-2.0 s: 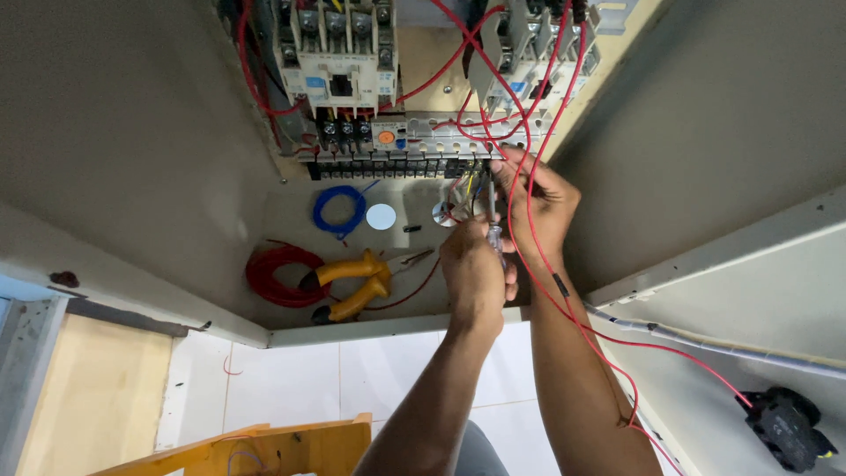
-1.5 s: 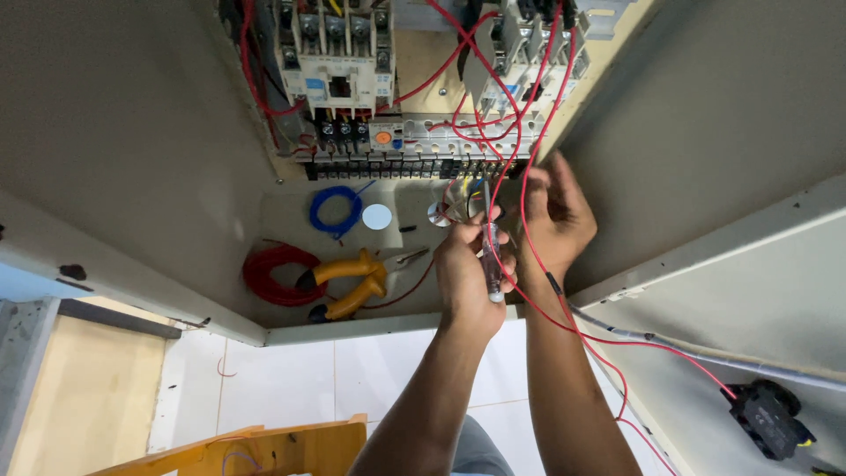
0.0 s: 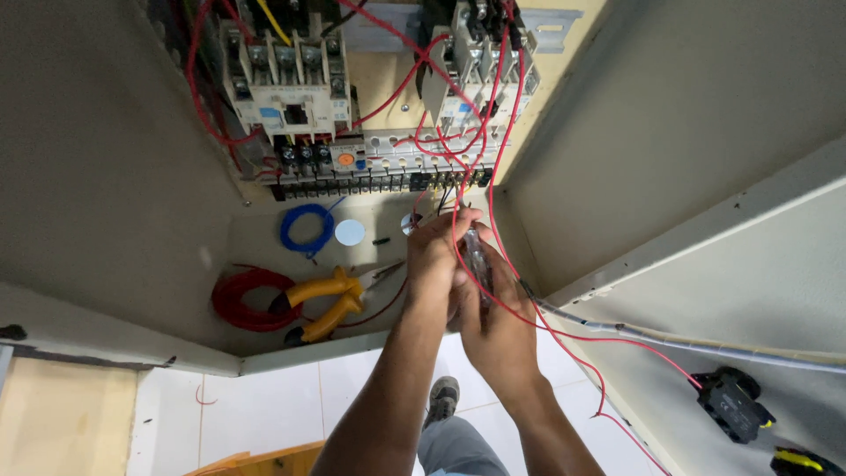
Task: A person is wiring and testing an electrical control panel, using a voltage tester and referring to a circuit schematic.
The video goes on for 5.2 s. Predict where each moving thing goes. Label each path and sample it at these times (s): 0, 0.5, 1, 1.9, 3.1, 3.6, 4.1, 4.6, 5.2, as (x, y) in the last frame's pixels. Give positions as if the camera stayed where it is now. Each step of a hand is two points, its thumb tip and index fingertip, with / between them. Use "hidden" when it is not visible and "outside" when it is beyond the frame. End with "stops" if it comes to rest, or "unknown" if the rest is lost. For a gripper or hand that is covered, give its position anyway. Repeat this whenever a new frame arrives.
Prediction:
clear-handled voltage tester screwdriver: (476, 255) (480, 254) (475, 254) (480, 251) (470, 248) (475, 248) (383, 300) (368, 300) (368, 301)
left hand: (475, 214)/(480, 212) (472, 207)/(480, 204) (469, 206)/(473, 198) (469, 204)/(477, 195) (469, 207)/(476, 199) (467, 207)/(471, 193) (393, 244)/(404, 232) (367, 261)/(380, 242) (368, 262)/(383, 242)
right hand: (455, 271)/(479, 240) (454, 266)/(481, 230) (465, 251)/(464, 241) (487, 251)/(469, 260) (477, 249)/(461, 251) (481, 252)/(463, 258) (465, 271)/(447, 259) (468, 173)/(471, 159) (467, 170)/(467, 164)

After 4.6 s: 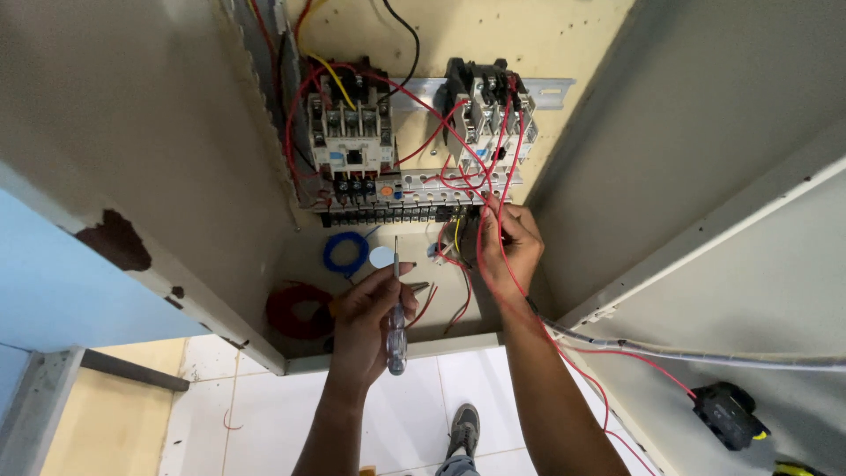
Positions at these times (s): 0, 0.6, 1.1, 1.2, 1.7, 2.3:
clear-handled voltage tester screwdriver: (397, 319) (397, 319) (396, 319) (395, 319) (392, 320) (458, 294)
left hand: (398, 284)/(409, 269) (399, 284)/(411, 269) (398, 284)/(408, 269) (396, 284)/(406, 269) (393, 285)/(401, 269) (445, 244)/(433, 256)
right hand: (487, 212)/(489, 199) (486, 209)/(485, 204) (476, 209)/(482, 201) (477, 214)/(486, 201) (478, 218)/(477, 216) (462, 299)/(479, 300)

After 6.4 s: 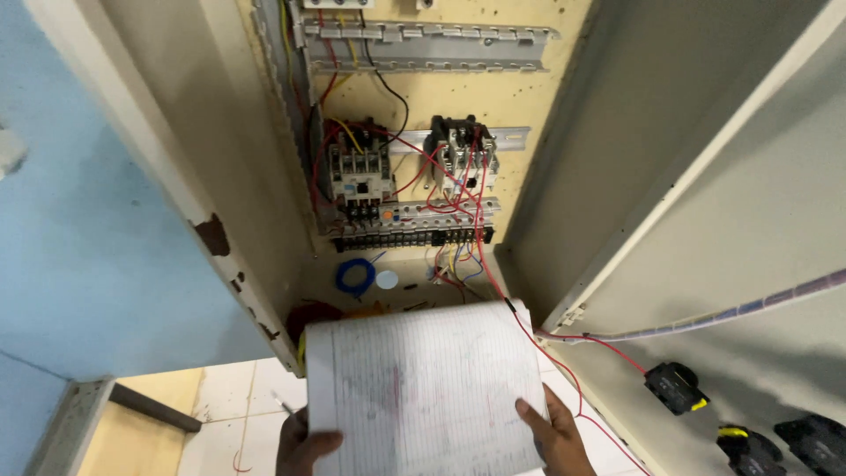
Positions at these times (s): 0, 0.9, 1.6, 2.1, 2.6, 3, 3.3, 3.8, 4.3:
clear-handled voltage tester screwdriver: (293, 415) (274, 466) hidden hidden (332, 472) (355, 387) (362, 382) stops
lined notebook with circuit schematic: (426, 394) (426, 356) (433, 355) (431, 356) (430, 351) (434, 350) stops
left hand: (338, 436)/(346, 414) (300, 423)/(295, 428) unknown
right hand: (518, 401)/(508, 377) (520, 356)/(512, 361) (522, 356)/(514, 362) (523, 359)/(512, 361) (520, 356)/(508, 355) (523, 355)/(515, 352) (522, 352)/(522, 340) stops

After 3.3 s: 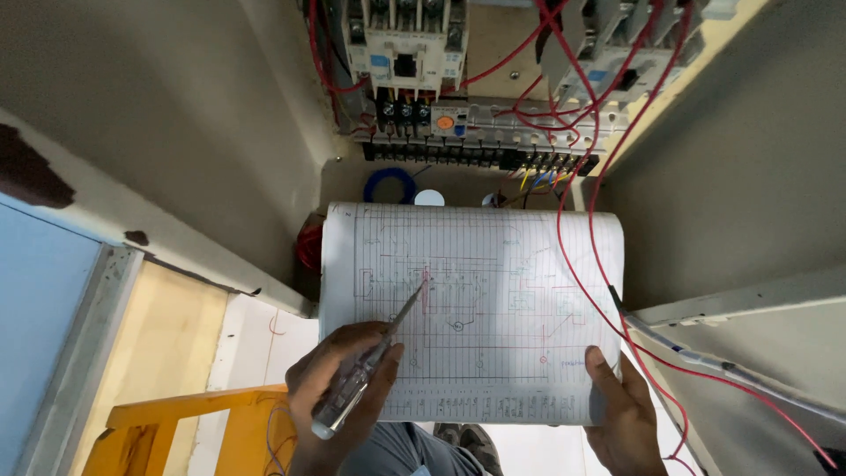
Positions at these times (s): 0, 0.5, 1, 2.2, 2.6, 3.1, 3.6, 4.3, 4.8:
clear-handled voltage tester screwdriver: (362, 369) (357, 355) (358, 354) (354, 380) (392, 391) (416, 366) (408, 354) (400, 353) (411, 371)
left hand: (399, 352)/(382, 337) (393, 337)/(376, 322) (394, 336)/(375, 322) (391, 359)/(372, 346) (425, 369)/(412, 358) (451, 350)/(437, 339) (449, 341)/(438, 335) (441, 338)/(429, 335) (453, 357)/(445, 349)
right hand: (592, 349)/(591, 324) (588, 344)/(585, 319) (585, 345)/(581, 318) (586, 344)/(582, 315) (587, 345)/(580, 313) (590, 345)/(579, 313) (589, 345)/(564, 330) (588, 344)/(576, 327) (590, 347)/(573, 326)

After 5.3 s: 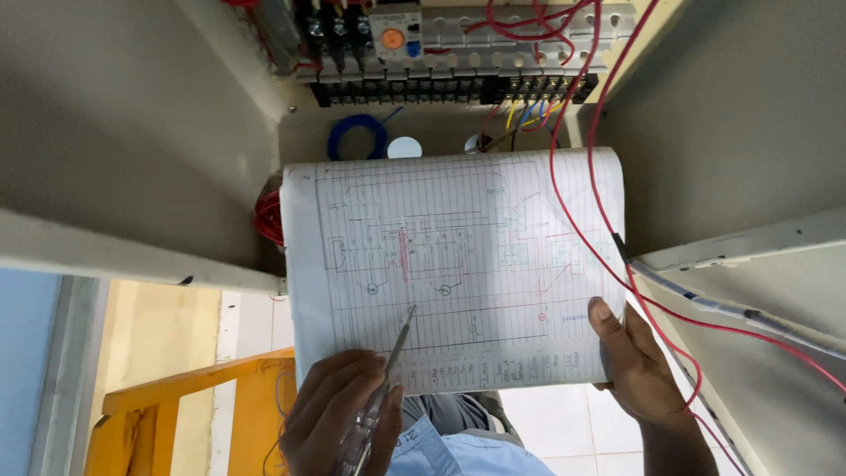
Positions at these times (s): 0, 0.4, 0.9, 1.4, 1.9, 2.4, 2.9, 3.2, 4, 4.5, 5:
right hand: (594, 302)/(575, 264) (593, 306)/(580, 270) (595, 304)/(576, 279) (595, 303)/(578, 272) (596, 304)/(583, 275) (593, 304)/(586, 278) (593, 303)/(580, 277) (596, 306)/(577, 280) stops

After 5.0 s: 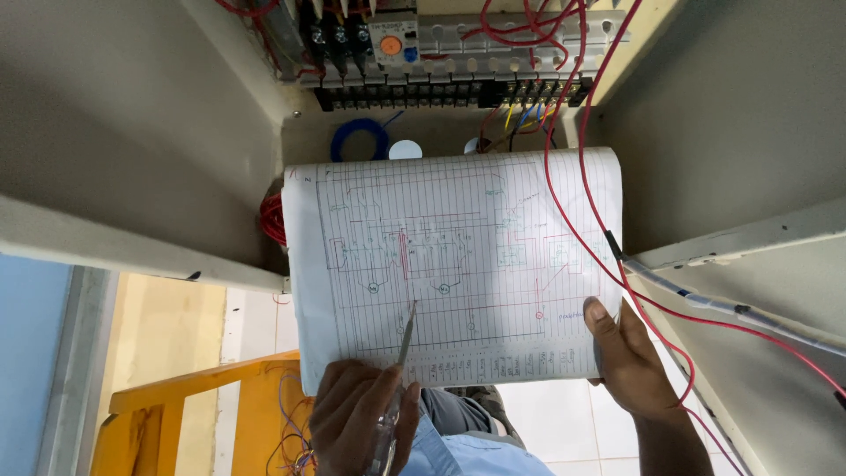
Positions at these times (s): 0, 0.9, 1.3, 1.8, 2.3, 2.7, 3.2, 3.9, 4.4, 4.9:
clear-handled voltage tester screwdriver: (393, 402) (332, 360) (337, 356) (340, 357) (375, 377) (388, 375) (377, 377) (367, 374) (366, 376) (440, 406)
left hand: (417, 383)/(401, 374) (359, 332)/(336, 315) (355, 329)/(343, 311) (362, 332)/(345, 310) (400, 345)/(389, 333) (410, 348)/(400, 334) (400, 350)/(391, 336) (395, 352)/(385, 324) (393, 353)/(381, 325) (457, 361)/(450, 343)
right hand: (592, 304)/(575, 278) (591, 303)/(574, 285) (592, 303)/(577, 294) (592, 303)/(575, 287) (592, 302)/(576, 282) (590, 302)/(569, 296) (592, 300)/(573, 283) (588, 318)/(589, 286) (584, 318)/(576, 276) (591, 315)/(608, 253)

